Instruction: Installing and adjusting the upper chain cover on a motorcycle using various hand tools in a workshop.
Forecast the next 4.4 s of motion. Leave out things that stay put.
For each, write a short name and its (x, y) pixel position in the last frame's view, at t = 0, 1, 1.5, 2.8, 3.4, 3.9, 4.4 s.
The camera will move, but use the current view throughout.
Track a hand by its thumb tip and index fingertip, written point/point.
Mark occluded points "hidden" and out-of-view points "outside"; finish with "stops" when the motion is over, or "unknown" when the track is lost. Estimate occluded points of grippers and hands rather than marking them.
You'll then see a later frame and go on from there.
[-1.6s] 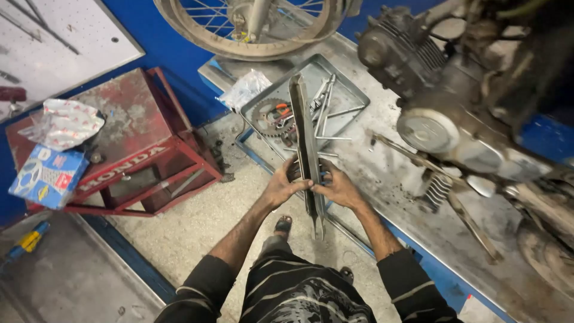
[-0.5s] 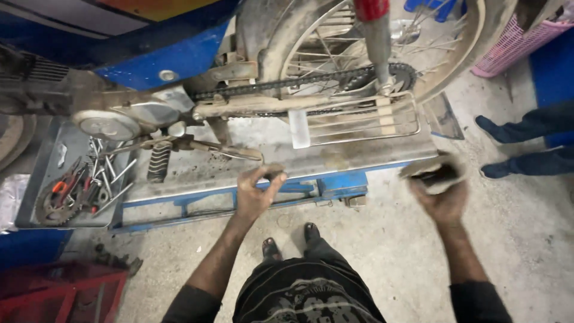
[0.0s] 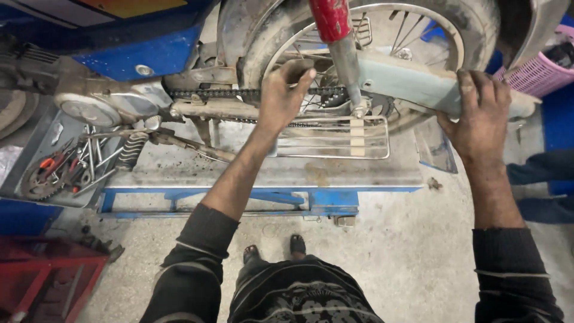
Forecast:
grey metal chain cover: (422, 86) (377, 70) (369, 70) (327, 75) (298, 80) (299, 79) (290, 83)
left hand: (314, 72)/(312, 64) (285, 53)/(279, 52) (270, 56)/(269, 61) (229, 64)/(233, 66) (200, 69)/(203, 73) (199, 65)/(202, 70) (189, 73)/(192, 81)
right hand: (439, 111)/(463, 71) (392, 96)/(401, 49) (387, 101)/(396, 51) (424, 68)/(424, 65) (392, 75)/(395, 70) (390, 79)/(395, 73) (382, 83)/(387, 77)

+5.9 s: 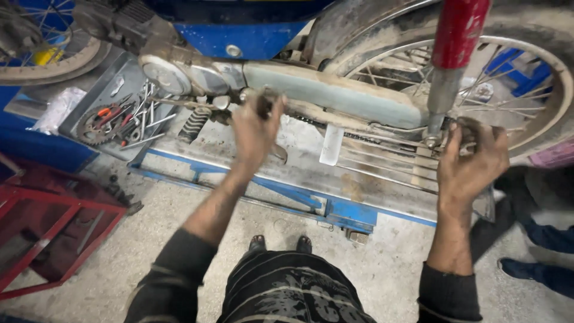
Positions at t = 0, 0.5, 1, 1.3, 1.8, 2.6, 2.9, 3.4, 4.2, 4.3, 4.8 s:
left hand: (283, 96)/(277, 93) (329, 113)/(342, 113) (330, 113)/(344, 119) (327, 113)/(345, 119) (327, 107)/(352, 111) (324, 94)/(368, 112) (320, 88)/(365, 103) (311, 90)/(350, 92) (327, 114)/(339, 132) (321, 113)/(327, 134) (390, 123)/(394, 99)
right hand: (458, 122)/(461, 122) (356, 106)/(366, 81) (359, 104)/(365, 82) (358, 101)/(366, 81) (357, 102)/(366, 82) (356, 105)/(364, 83) (355, 105)/(363, 82) (353, 101)/(361, 79) (355, 108)/(361, 84) (356, 111)/(362, 79) (467, 152)/(481, 153)

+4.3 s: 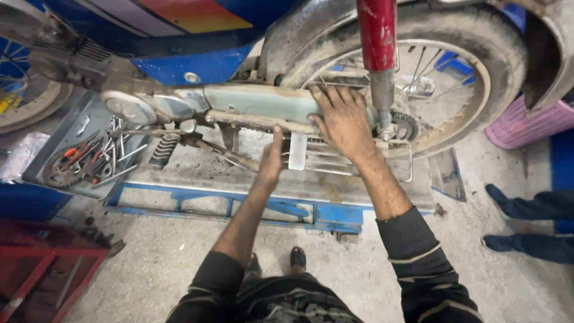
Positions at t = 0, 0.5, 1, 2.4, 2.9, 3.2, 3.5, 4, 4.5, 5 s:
worn toothed sprocket: (65, 168) (65, 168) (65, 168) (65, 168) (65, 168) (65, 168) (51, 158) (43, 131) (59, 154) (59, 158)
left hand: (280, 123)/(291, 142) (341, 123)/(340, 102) (375, 127)/(355, 112) (290, 182)/(290, 174) (114, 192)/(102, 187) (57, 182)/(51, 172) (42, 174)/(44, 165) (3, 131)/(6, 124) (22, 139)/(15, 130) (159, 166)/(161, 163)
right hand: (311, 117)/(311, 88) (414, 139)/(425, 138) (411, 132)/(406, 129) (317, 176)/(316, 178) (129, 176)/(134, 178) (77, 183)/(69, 169) (86, 176)/(67, 164) (92, 156)/(90, 152) (70, 151)/(73, 150) (179, 155)/(192, 158)

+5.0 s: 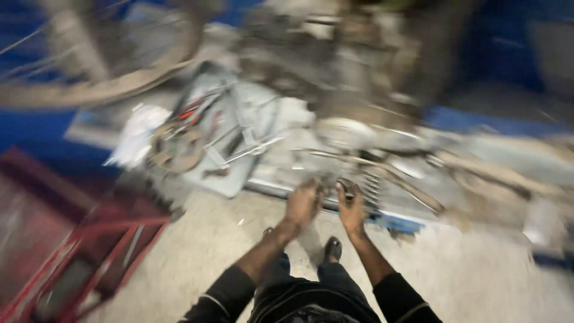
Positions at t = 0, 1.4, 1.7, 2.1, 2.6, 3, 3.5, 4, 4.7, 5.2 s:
grey metal chain cover: (525, 161) (511, 156) (502, 155) (499, 150) (488, 146) (475, 143) (477, 144) (471, 141) (462, 138) (456, 134)
left hand: (322, 193)/(321, 188) outside outside outside outside outside outside outside outside outside
right hand: (337, 180)/(343, 182) outside outside outside outside outside outside outside outside outside

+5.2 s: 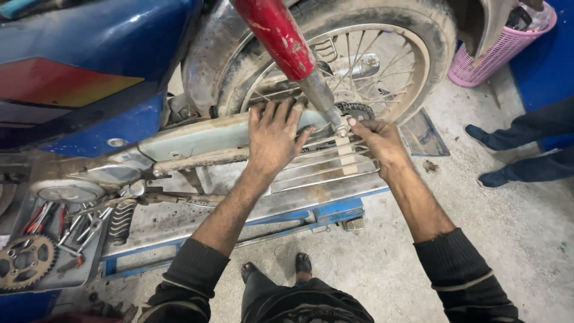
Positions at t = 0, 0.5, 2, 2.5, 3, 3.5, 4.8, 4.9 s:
T-handle socket wrench: hidden hidden (89, 232) (89, 232) (89, 232) (89, 232) (91, 220) (102, 230)
left hand: (308, 130)/(301, 105) (308, 130)/(301, 104) (307, 130)/(302, 105) (309, 131)/(302, 104) (189, 202)/(175, 191) (71, 273)/(59, 264) (66, 239)/(71, 237) (72, 239)/(80, 233)
right hand: (354, 122)/(354, 127) (355, 119)/(352, 126) (356, 120)/(353, 126) (355, 118)/(359, 123) (188, 187)/(193, 184) (32, 262)/(38, 256) (101, 213)/(109, 206) (100, 220)/(113, 211)

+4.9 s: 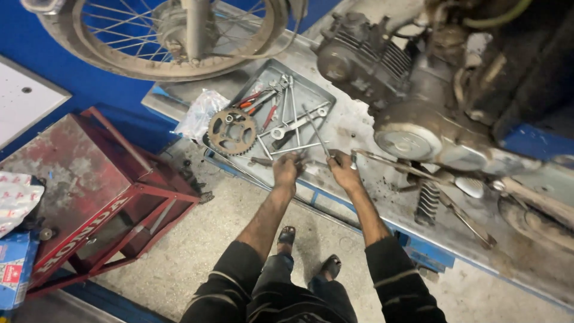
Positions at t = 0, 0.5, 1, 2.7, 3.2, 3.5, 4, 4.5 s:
T-handle socket wrench: (318, 163) (449, 284) outside outside outside outside outside outside
left hand: (296, 155)/(298, 152) (444, 271)/(441, 252) outside outside outside outside outside outside
right hand: (329, 158)/(332, 152) outside/(471, 309) outside outside outside outside outside outside

